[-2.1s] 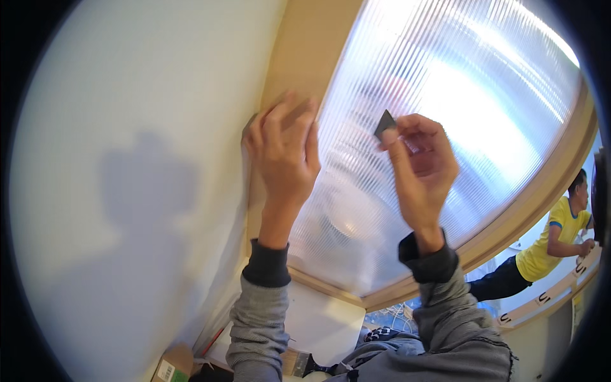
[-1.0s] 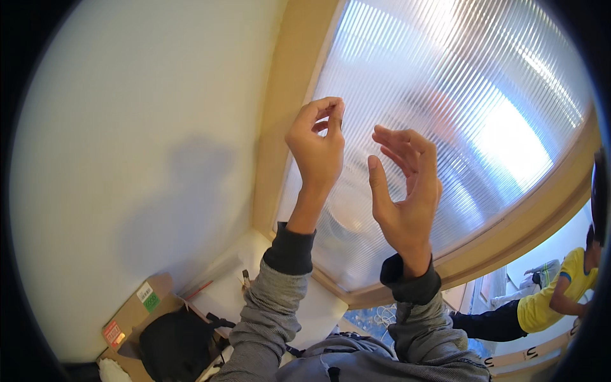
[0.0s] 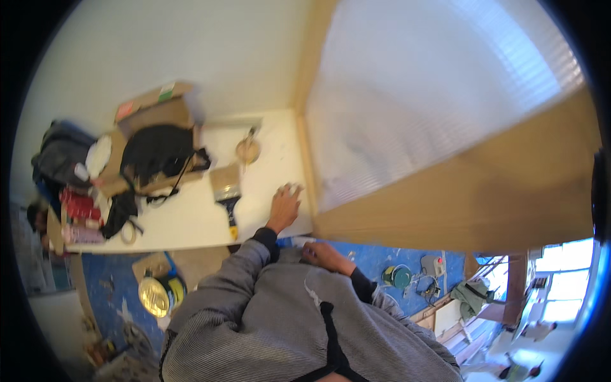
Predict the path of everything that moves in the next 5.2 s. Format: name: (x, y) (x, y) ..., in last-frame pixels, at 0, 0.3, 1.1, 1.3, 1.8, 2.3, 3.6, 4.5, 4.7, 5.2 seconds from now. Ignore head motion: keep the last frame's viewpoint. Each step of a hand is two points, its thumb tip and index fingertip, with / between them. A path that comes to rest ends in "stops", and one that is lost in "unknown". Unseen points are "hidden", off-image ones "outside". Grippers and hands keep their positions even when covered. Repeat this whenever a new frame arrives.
left hand: (298, 202)/(300, 186) (296, 198)/(296, 185) (267, 213)/(265, 215) (260, 217)/(257, 215) (296, 286)/(297, 290) (387, 221)/(356, 259) (368, 224)/(350, 259) (270, 244)/(269, 237) (286, 221)/(283, 207) (290, 218)/(292, 207)
right hand: (304, 255)/(305, 250) (328, 251)/(331, 246) (330, 249)/(331, 248) (347, 241)/(349, 240) (400, 232)/(401, 230) (408, 232)/(407, 230) (411, 240)/(408, 239) (341, 274)/(336, 276) (317, 280)/(310, 280) (272, 238)/(264, 230)

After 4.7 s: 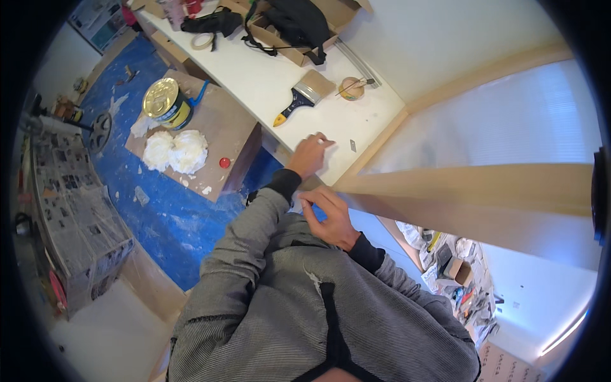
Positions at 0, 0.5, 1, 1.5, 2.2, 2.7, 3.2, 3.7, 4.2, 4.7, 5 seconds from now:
small grey utility blade: (353, 145) (353, 145) (338, 142) (409, 109) (542, 65) (561, 75) (562, 74) (562, 77) (562, 70) stops
left hand: (322, 156)/(332, 144) (321, 163)/(329, 158) (322, 160)/(336, 162) (396, 129)/(404, 125) (523, 76)/(530, 61) (539, 78)/(550, 70) (540, 79)/(551, 69) (537, 86)/(550, 70) (542, 77)/(551, 67) (539, 79)/(550, 66) (537, 81)/(551, 64)
right hand: (306, 207)/(303, 199) (318, 136)/(322, 124) (342, 130)/(349, 124) (414, 126)/(423, 128) (545, 73)/(550, 74) (562, 69)/(563, 69) (562, 66)/(562, 66) (563, 72)/(563, 70) (564, 67)/(561, 64) stops

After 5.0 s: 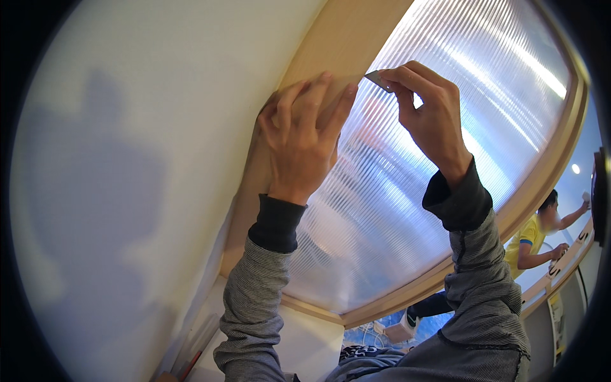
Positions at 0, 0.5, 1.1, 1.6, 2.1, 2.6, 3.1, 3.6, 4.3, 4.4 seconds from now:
small grey utility blade: (378, 79) (378, 88) (376, 86) (374, 93) (376, 87) (399, 101) (415, 217) (396, 231) (404, 237) (405, 238)
left hand: (323, 122)/(353, 91) (332, 124)/(353, 97) (329, 123)/(352, 94) (325, 136)/(351, 102) (323, 129)/(351, 95) (329, 124)/(358, 94) (326, 139)/(345, 100) (331, 121)/(332, 103) (322, 126)/(323, 108) (317, 124)/(317, 113)
right hand: (393, 84)/(383, 77) (393, 91)/(383, 83) (391, 92)/(382, 86) (390, 99)/(380, 91) (392, 92)/(379, 84) (416, 103)/(411, 101) (421, 217)/(424, 213) (401, 230)/(401, 227) (408, 236)/(409, 233) (409, 236)/(409, 232)

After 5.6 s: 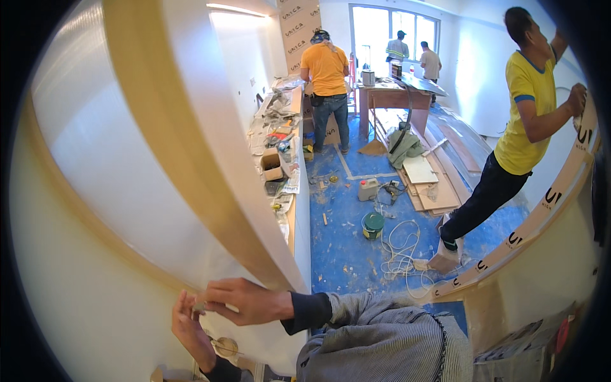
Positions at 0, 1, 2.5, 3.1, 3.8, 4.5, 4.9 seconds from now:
small grey utility blade: (199, 307) (325, 297) hidden hidden (278, 322) (257, 319) (259, 328)
left hand: (183, 304)/(190, 305) (317, 308)/(315, 309) (293, 260)/(248, 260) (177, 269)/(162, 270) (154, 254)/(138, 253) (130, 231)/(112, 222) (130, 226)/(108, 222)
right hand: (212, 307)/(207, 301) (342, 288)/(332, 287) (330, 315)/(320, 314) (292, 332)/(285, 330) (283, 324)/(279, 321) (263, 322)/(257, 314) (263, 330)/(256, 323)

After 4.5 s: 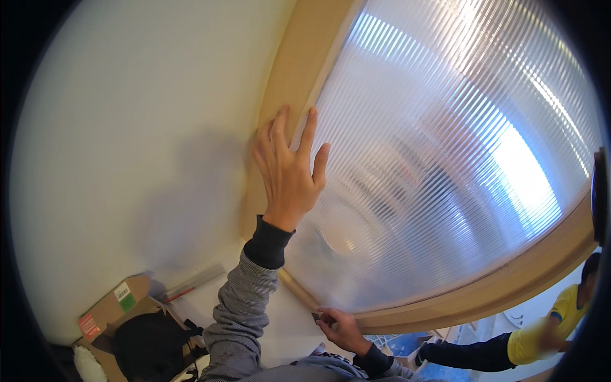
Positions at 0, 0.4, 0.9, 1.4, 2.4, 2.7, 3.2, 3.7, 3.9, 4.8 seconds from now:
small grey utility blade: (316, 316) (309, 325) (304, 316) hidden hidden hidden (338, 311) hidden hidden (498, 251)
left hand: (325, 144)/(316, 110) (338, 143)/(314, 106) (322, 145)/(314, 107) (312, 142)/(301, 107) (297, 141)/(283, 108) (289, 141)/(281, 111) (336, 313)/(338, 302) (375, 301)/(375, 290) (441, 267)/(446, 254) (484, 255)/(490, 245)
right hand: (319, 322)/(320, 312) (311, 329)/(310, 318) (308, 317)/(310, 317) (305, 321)/(306, 320) (312, 325)/(316, 325) (314, 326)/(317, 325) (340, 315)/(350, 310) (367, 324)/(374, 322) (395, 331)/(403, 331) (385, 319)/(397, 315)

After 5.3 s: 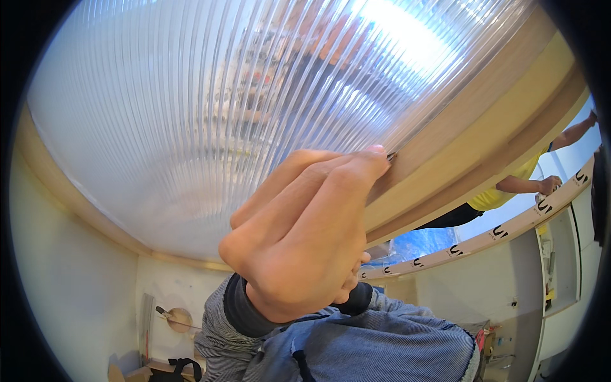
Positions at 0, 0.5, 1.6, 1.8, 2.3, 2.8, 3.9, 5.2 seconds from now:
small grey utility blade: (390, 157) (390, 157) (391, 158) (389, 159) (392, 155) (393, 157) (241, 249) outside
left hand: (365, 161)/(370, 150) (362, 174)/(362, 158) (360, 169)/(364, 156) (361, 171)/(363, 157) (364, 170)/(366, 154) (360, 170)/(362, 155) (232, 250)/(227, 245) outside
right hand: (294, 278)/(299, 271) (294, 275)/(301, 270) (295, 279)/(301, 273) (295, 276)/(301, 271) (296, 278)/(302, 273) (295, 274)/(300, 270) (316, 271)/(310, 274) (301, 264)/(300, 258)

